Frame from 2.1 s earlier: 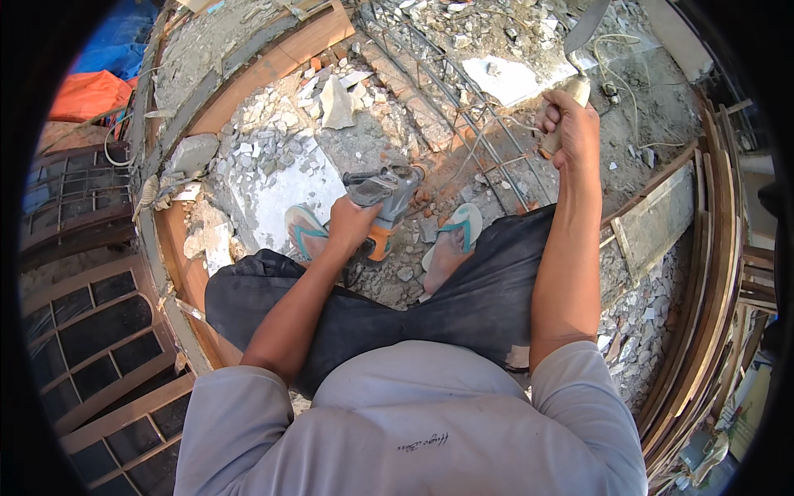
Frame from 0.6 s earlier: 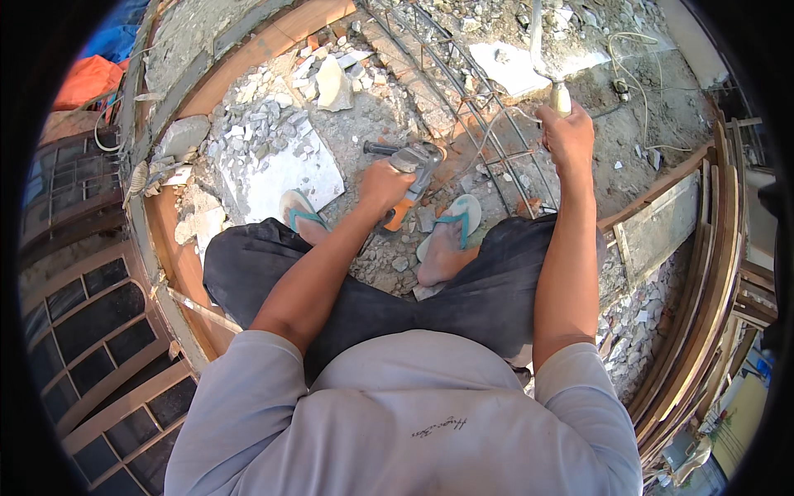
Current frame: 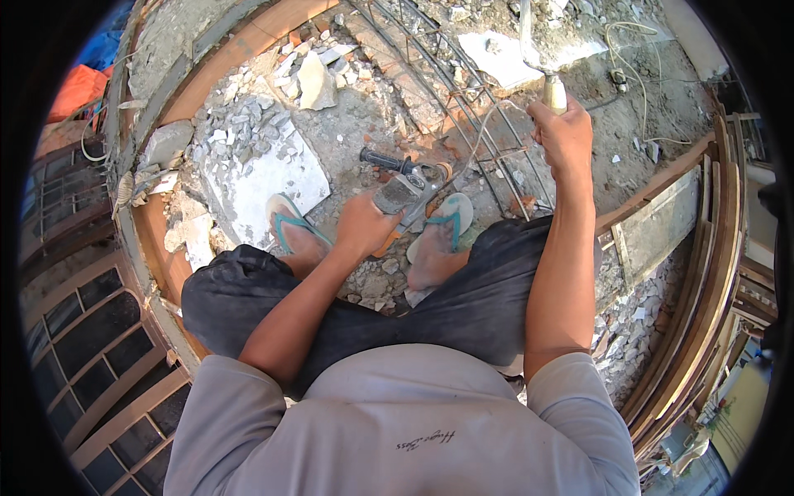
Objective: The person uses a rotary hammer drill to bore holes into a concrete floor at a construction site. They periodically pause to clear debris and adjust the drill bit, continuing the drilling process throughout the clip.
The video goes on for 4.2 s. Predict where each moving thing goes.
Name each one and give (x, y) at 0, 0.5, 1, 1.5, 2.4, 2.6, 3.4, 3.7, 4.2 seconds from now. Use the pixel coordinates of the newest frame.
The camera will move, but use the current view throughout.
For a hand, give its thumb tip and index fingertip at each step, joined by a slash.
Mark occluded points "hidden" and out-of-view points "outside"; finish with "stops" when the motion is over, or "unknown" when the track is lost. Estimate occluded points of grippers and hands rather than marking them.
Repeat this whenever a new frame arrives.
orange and grey rotary hammer drill: (402, 196) (415, 186) (402, 195) (397, 195) (405, 176) (397, 183) (405, 166) (409, 166) (410, 180)
steel trowel with pale handle: (550, 77) (547, 86) (552, 79) (545, 74) (560, 97) (554, 92) (551, 84) (554, 88) (544, 80)
left hand: (401, 212)/(388, 199) (408, 209)/(402, 190) (393, 221)/(392, 201) (397, 215)/(386, 196) (404, 182)/(386, 173) (399, 193)/(383, 183) (406, 185)/(396, 166) (413, 178)/(402, 163) (398, 201)/(397, 193)
right hand: (533, 107)/(540, 107) (533, 112)/(542, 111) (532, 108)/(538, 111) (528, 108)/(532, 107) (543, 123)/(549, 126) (536, 117)/(543, 120) (532, 113)/(540, 113) (535, 115)/(543, 114) (523, 109)/(531, 110)

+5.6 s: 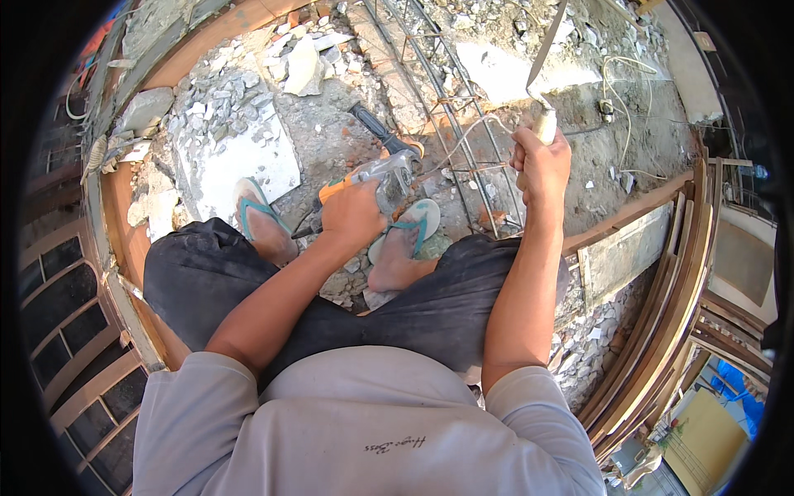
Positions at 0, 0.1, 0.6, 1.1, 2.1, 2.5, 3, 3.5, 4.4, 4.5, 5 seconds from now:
orange and grey rotary hammer drill: (382, 177) (395, 178) (377, 174) (372, 185) (366, 187) (367, 173) (404, 174) (376, 175) (400, 182) (400, 182) (362, 201)
steel trowel with pale handle: (543, 107) (550, 109) (530, 101) (543, 106) (545, 105) (556, 111) (556, 116) (552, 112) (558, 114) (550, 113) (623, 270)
left hand: (381, 213)/(376, 188) (389, 216)/(386, 190) (377, 191)/(363, 177) (369, 212)/(357, 196) (369, 209)/(359, 190) (369, 200)/(355, 181) (404, 203)/(396, 187) (374, 200)/(358, 180) (399, 222)/(399, 201) (399, 209)/(394, 191) (371, 184)/(365, 187)
right hand: (519, 132)/(523, 133) (523, 135)/(528, 136) (506, 125)/(509, 128) (510, 127)/(516, 128) (511, 124)/(513, 124) (520, 128)/(520, 128) (526, 133)/(527, 135) (518, 129)/(522, 130) (527, 133)/(527, 133) (522, 131)/(527, 131) (597, 284)/(613, 284)

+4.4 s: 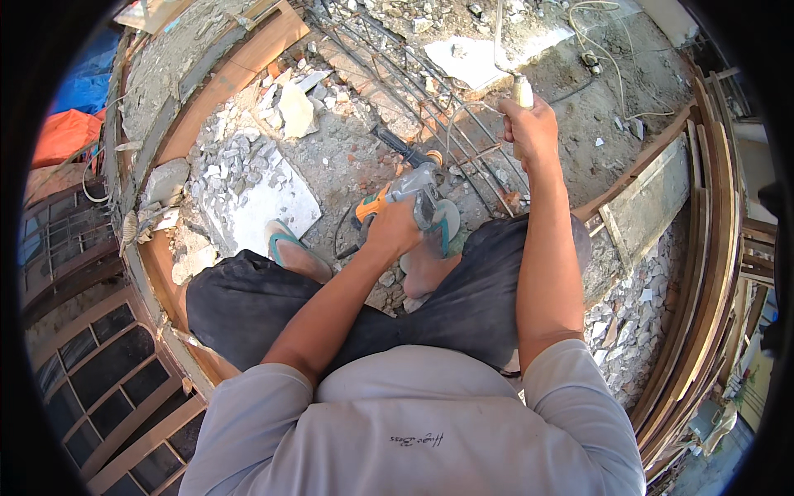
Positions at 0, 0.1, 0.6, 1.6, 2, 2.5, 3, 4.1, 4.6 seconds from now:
orange and grey rotary hammer drill: (407, 190) (407, 190) (375, 216) (388, 239) (401, 205) (411, 206) (418, 200) (419, 193) (424, 184)
steel trowel with pale handle: (517, 77) (510, 78) (635, 204) (599, 275) stops
left hand: (416, 227)/(411, 208) (413, 215)/(405, 200) (378, 198)/(374, 202) (400, 167)/(405, 184) (396, 217)/(397, 219) (427, 251)/(413, 230) (444, 250)/(432, 228) (423, 248)/(410, 213) (436, 239)/(421, 192)
right hand: (501, 107)/(504, 107) (496, 106)/(506, 105) (621, 237)/(640, 234) (374, 224)/(381, 213) (382, 198)/(389, 213) (398, 213)/(401, 227) (432, 214)/(431, 216) (396, 216)/(397, 219) (413, 211)/(410, 208)

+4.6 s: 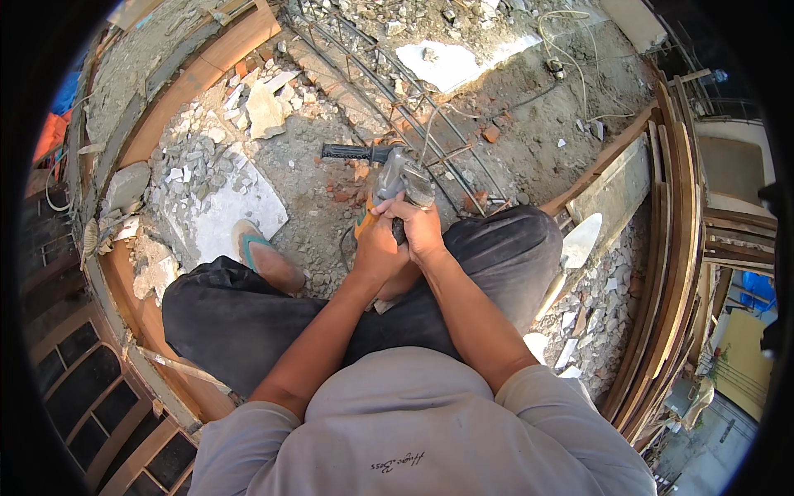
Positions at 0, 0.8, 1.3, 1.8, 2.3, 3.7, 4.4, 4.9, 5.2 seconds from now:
orange and grey rotary hammer drill: (399, 184) (389, 193) (397, 184) (391, 181) (393, 199) (395, 194) (389, 181) (374, 189) (382, 176)
left hand: (411, 238)/(396, 192) (389, 242)/(375, 221) (403, 234)/(400, 201) (403, 230)/(388, 209) (417, 245)/(398, 224) (410, 243)/(399, 224) (407, 232)/(388, 215) (384, 236)/(371, 226) (389, 224)/(373, 215)
right hand: (389, 210)/(386, 208) (367, 215)/(370, 219) (393, 209)/(386, 204) (387, 186)/(385, 191) (393, 196)/(401, 203) (403, 215)/(415, 212) (383, 190)/(390, 192) (353, 207)/(355, 210) (360, 194)/(361, 200)

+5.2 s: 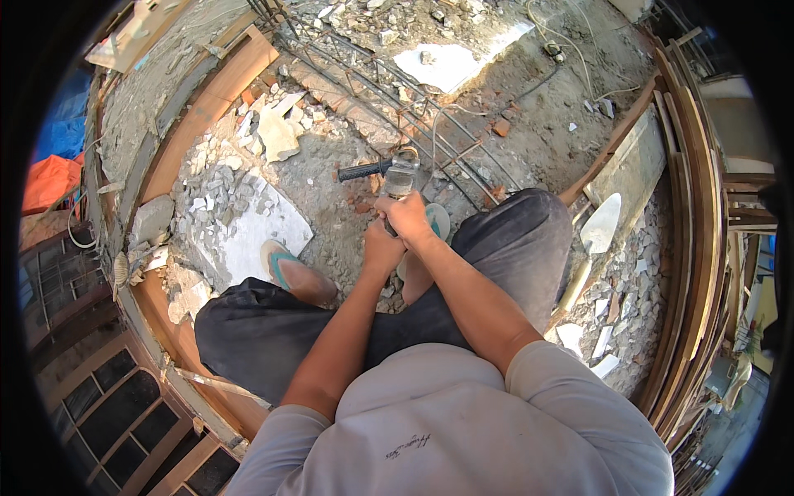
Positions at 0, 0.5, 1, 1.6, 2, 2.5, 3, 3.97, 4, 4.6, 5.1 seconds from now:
orange and grey rotary hammer drill: (397, 184) (404, 193) (402, 210) (410, 179) (406, 170) (411, 182) (401, 170) (407, 187) (407, 186) (408, 182) (392, 159)
left hand: (409, 229)/(394, 222) (423, 238)/(406, 234) (433, 267)/(414, 247) (435, 229)/(418, 216) (424, 217)/(405, 207) (418, 232)/(407, 221) (407, 214)/(400, 203) (406, 233)/(395, 219) (407, 232)/(396, 218) (413, 223)/(406, 215) (391, 203)/(387, 192)
right hand: (377, 203)/(380, 209) (387, 215)/(391, 217) (394, 242)/(402, 240) (405, 205)/(413, 203) (390, 188)/(394, 190) (387, 205)/(392, 206) (378, 190)/(380, 188) (377, 206)/(381, 217) (378, 204)/(383, 214) (385, 199)/(387, 192) (362, 169)/(368, 175)

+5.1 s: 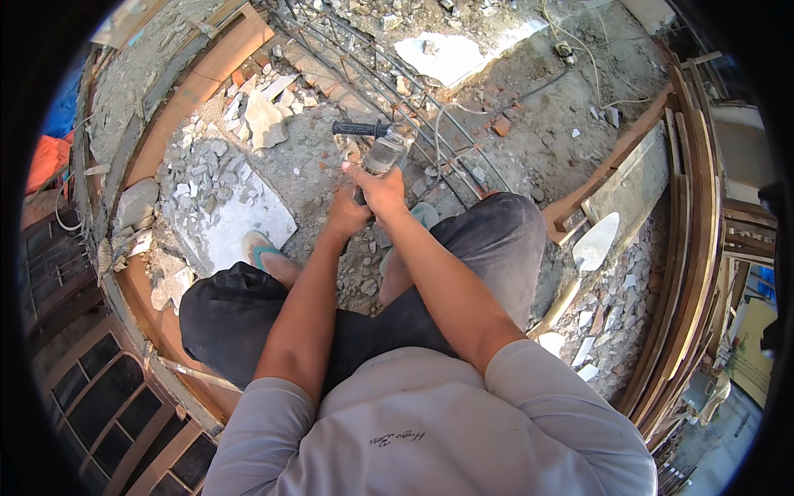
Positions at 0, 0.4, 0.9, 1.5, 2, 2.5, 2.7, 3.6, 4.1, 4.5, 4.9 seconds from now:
orange and grey rotary hammer drill: (383, 156) (400, 167) (381, 174) (368, 206) (370, 205) (382, 183) (385, 184) (230, 234) (206, 203) stops
left hand: (379, 202)/(375, 189) (398, 209)/(391, 201) (387, 218)/(384, 213) (363, 258)/(358, 248) (370, 256)/(360, 237) (381, 223)/(376, 223) (379, 228)/(372, 226) (217, 230)/(217, 235) (174, 190)/(168, 198) (167, 201)/(165, 205) (162, 207)/(158, 218)
right hand: (350, 166)/(356, 173) (372, 184)/(378, 187) (353, 189)/(363, 176) (334, 235)/(339, 226) (338, 229)/(344, 228) (354, 199)/(359, 203) (349, 203)/(353, 202) (329, 244)/(352, 252) (396, 226)/(398, 223) (411, 153)/(436, 138) (420, 145)/(437, 136)

